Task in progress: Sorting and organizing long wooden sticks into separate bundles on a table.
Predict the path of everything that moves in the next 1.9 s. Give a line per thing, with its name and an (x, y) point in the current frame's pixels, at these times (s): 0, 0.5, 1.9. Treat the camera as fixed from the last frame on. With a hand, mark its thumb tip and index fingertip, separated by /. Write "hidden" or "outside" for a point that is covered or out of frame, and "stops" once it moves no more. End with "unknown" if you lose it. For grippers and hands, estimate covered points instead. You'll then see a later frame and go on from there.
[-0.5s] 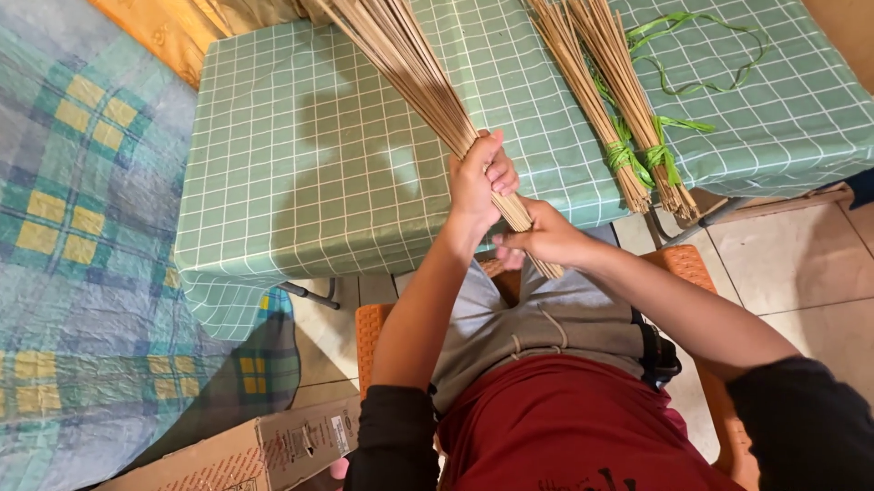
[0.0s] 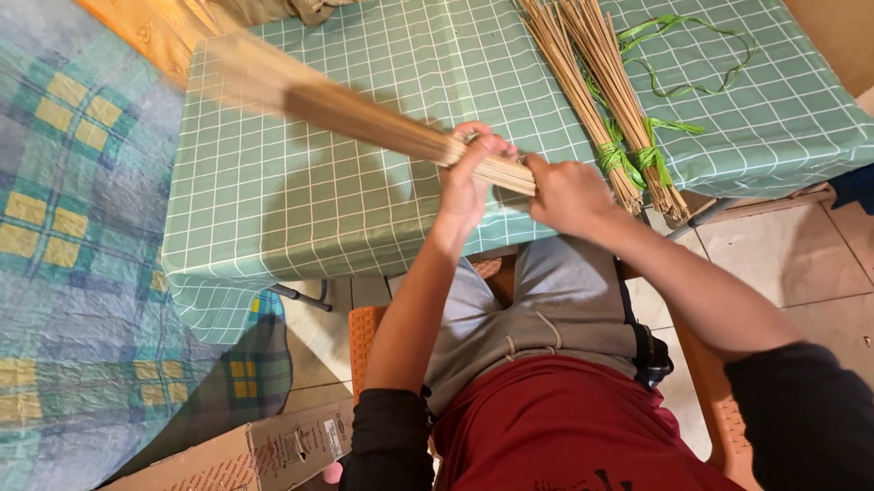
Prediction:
untied bundle of long wooden sticks: (392, 131) (410, 167) (386, 181)
left hand: (489, 136)/(483, 132) (508, 157)/(513, 162) (470, 164)/(482, 167)
right hand: (534, 199)/(530, 173) (533, 187)/(534, 172) (655, 133)/(657, 119)

